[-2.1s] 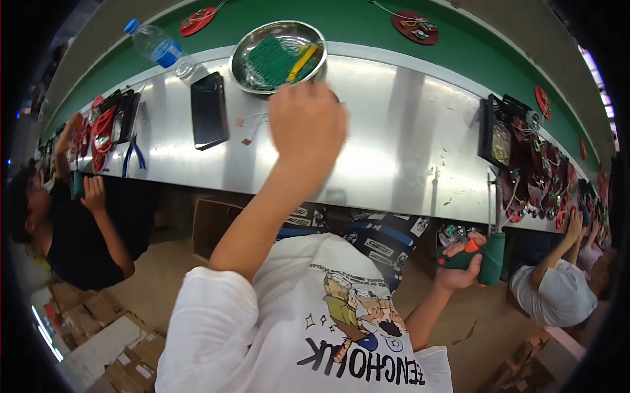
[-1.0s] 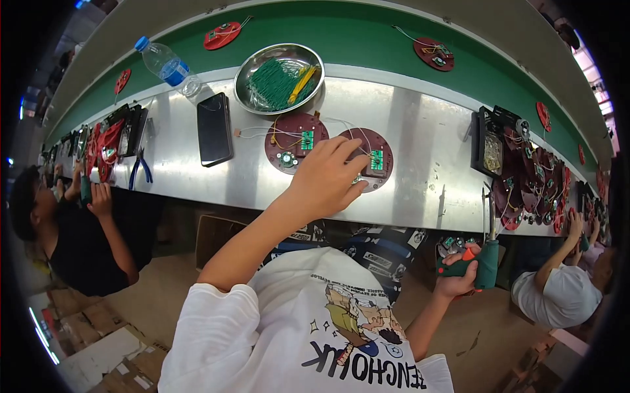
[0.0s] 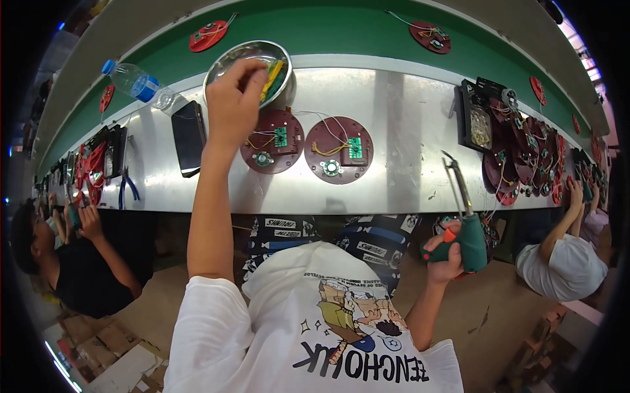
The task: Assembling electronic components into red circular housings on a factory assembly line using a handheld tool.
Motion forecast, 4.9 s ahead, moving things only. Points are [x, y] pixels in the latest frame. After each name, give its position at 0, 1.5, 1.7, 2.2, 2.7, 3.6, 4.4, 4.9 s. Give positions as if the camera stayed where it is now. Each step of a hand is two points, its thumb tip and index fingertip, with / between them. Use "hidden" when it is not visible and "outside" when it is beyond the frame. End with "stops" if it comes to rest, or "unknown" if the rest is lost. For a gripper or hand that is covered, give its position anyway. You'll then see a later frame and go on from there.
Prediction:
green soldering gun: [469, 239] [421, 213] [424, 214] [425, 216] [414, 217] [437, 210] [478, 191] [470, 192]
maroon round housing with circuit board: [339, 150] [339, 150] [339, 150] [339, 150] [339, 150] [339, 150] [363, 131] [442, 20]
red round housing with circuit board: [208, 35] [208, 35] [208, 35] [208, 35] [208, 35] [208, 35] [208, 35] [330, 19]
left hand: [263, 73]/[262, 67] [339, 156]/[338, 151] [338, 156]/[337, 151] [331, 150]/[334, 143] [339, 155]/[340, 150] [340, 154]/[341, 150] [363, 144]/[371, 118] [319, 26]/[318, 14]
right hand: [456, 245]/[453, 225] [405, 226]/[405, 203] [409, 227]/[407, 203] [407, 227]/[408, 204] [399, 228]/[401, 210] [421, 221]/[419, 200] [475, 192]/[458, 177] [455, 196]/[456, 177]

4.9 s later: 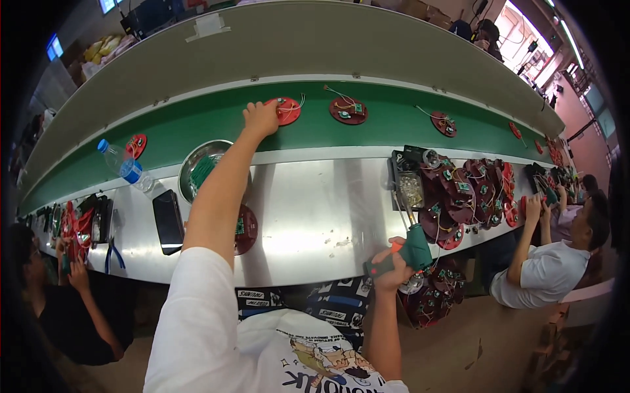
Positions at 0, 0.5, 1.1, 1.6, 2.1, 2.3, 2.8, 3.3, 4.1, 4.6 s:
green soldering gun: [411, 248] [414, 245] [414, 245] [418, 244] [421, 245] [419, 244] [411, 246] [341, 274] [344, 273] [351, 268]
maroon round housing with circuit board: [242, 230] [242, 230] [234, 226] [265, 231] stops
red round housing with circuit board: [283, 111] [306, 159] [264, 133] stops
left hand: [274, 118]/[274, 106] [287, 154]/[303, 138] [244, 236]/[240, 221] [244, 202]/[242, 194] [225, 167]/[224, 166] [223, 165]/[221, 163] [223, 175]/[225, 173] [262, 235]/[262, 231] stops
right hand: [398, 254]/[397, 238] [401, 251]/[399, 237] [402, 250]/[398, 236] [406, 248]/[402, 236] [409, 250]/[406, 238] [409, 248]/[405, 237] [398, 252]/[395, 239] [326, 287]/[329, 269] [331, 286]/[330, 278] [337, 281]/[334, 269]

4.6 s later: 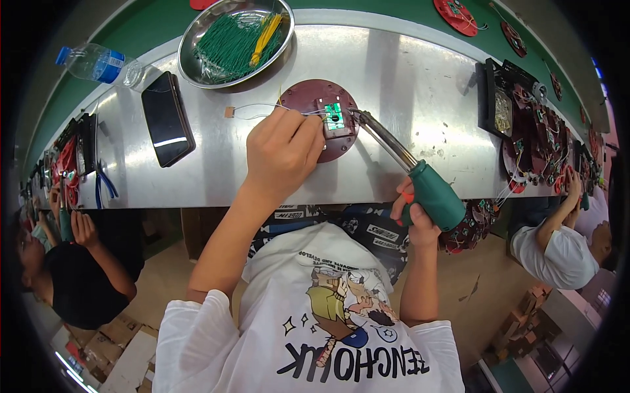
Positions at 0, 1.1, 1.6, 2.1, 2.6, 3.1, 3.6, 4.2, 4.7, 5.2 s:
green soldering gun: [430, 192] [427, 189] [432, 187] [419, 198] [417, 199] [449, 194] [477, 187] [495, 182] [485, 182] [490, 181]
maroon round housing with circuit board: [318, 120] [318, 120] [318, 120] [318, 120] [318, 120] [318, 120] [318, 120] [375, 106] [500, 39] [500, 39]
red round housing with circuit board: [204, 3] [204, 3] [204, 3] [204, 3] [204, 3] [204, 3] [204, 3] [204, 3] outside [356, 65]
left hand: [316, 128]/[314, 126] [318, 140]/[328, 126] [320, 143]/[324, 130] [315, 135]/[318, 126] [316, 138]/[320, 129] [317, 137]/[322, 129] [299, 138]/[304, 102] [379, 116]/[386, 81] outside [347, 51]/[359, 26]
right hand: [412, 208]/[404, 185] [412, 206]/[404, 181] [417, 204]/[408, 180] [400, 215]/[399, 185] [398, 216]/[400, 189] [431, 212]/[422, 187] [467, 196]/[452, 176] [493, 186]/[482, 167] [480, 180]/[474, 165] [485, 180]/[475, 163]

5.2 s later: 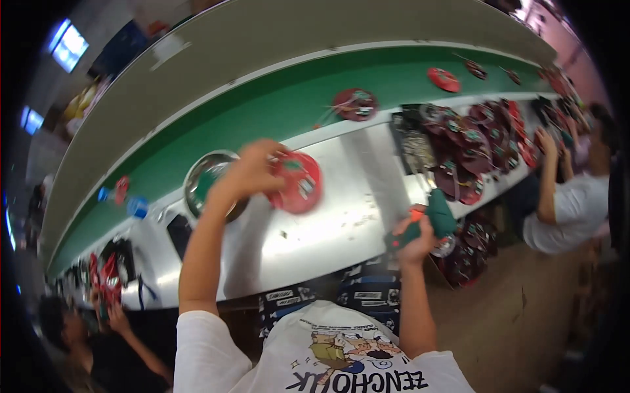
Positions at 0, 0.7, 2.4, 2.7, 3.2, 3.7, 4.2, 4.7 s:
green soldering gun: [434, 214] [438, 214] [378, 253] [380, 250] [381, 249] [381, 249] [391, 242] [430, 214]
red round housing with circuit board: [294, 182] [291, 229] [291, 229] [291, 229] [291, 229] [291, 229] [291, 229] [290, 210]
left hand: [282, 177]/[285, 153] [224, 181]/[224, 182] [295, 236]/[292, 234] [295, 236]/[293, 233] [296, 236]/[294, 234] [297, 237]/[295, 228] [297, 236]/[295, 226] [315, 206]/[306, 189]
right hand: [428, 216]/[415, 208] [433, 212]/[418, 207] [368, 269]/[365, 251] [370, 268]/[367, 249] [371, 264]/[367, 248] [372, 266]/[367, 250] [382, 260]/[375, 244] [424, 215]/[407, 209]

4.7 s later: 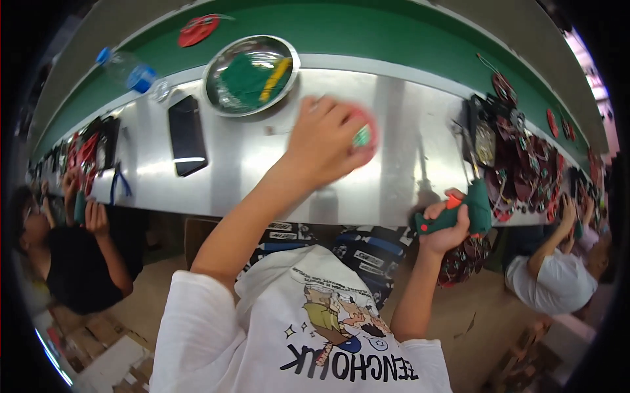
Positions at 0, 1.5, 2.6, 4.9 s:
green soldering gun: [471, 207] [460, 204] [465, 204] [426, 211]
red round housing with circuit board: [349, 135] [467, 72] stops
red round housing with circuit board: [198, 29] [238, 24] [333, 148] [333, 148]
left hand: [369, 143]/[369, 118] [233, 15]/[229, 9] [267, 75]/[264, 76] [331, 153]/[331, 149]
right hand: [466, 206]/[451, 191] [453, 205]/[446, 193] [456, 204]/[449, 191] [410, 226]/[406, 209]

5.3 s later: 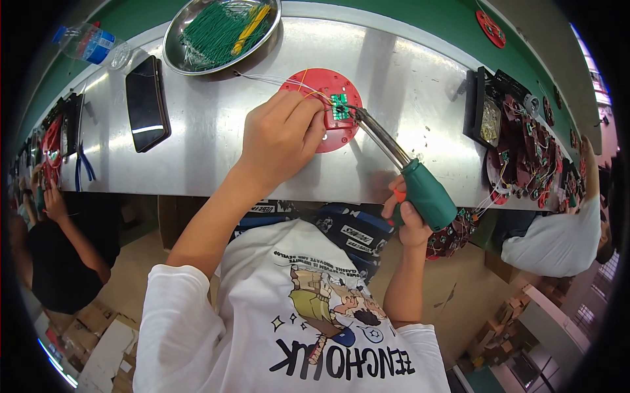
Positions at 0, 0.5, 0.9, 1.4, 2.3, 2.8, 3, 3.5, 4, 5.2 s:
green soldering gun: [423, 189] [423, 189] [414, 192] [418, 188] [464, 188] [475, 172] [486, 168] [523, 156] [526, 148] [481, 155]
bunch of maroon round housings: hidden hidden hidden hidden hidden [210, 198] [210, 198] [210, 198] [215, 194] [165, 229]
left hand: [316, 116]/[317, 111] [294, 101]/[296, 93] [316, 118]/[318, 114] [317, 118]/[317, 112] [351, 99]/[356, 68] [211, 230]/[208, 228] [222, 223]/[220, 222] [212, 188]/[199, 187] [222, 185]/[207, 178] [180, 229]/[171, 230]
right hand: [403, 205]/[398, 183] [403, 206]/[399, 182] [392, 204]/[392, 181] [399, 206]/[395, 182] [462, 184]/[443, 170] [479, 171]/[462, 156] [493, 165]/[477, 151] [540, 161]/[532, 142] [534, 146]/[522, 131] [487, 153]/[469, 139]

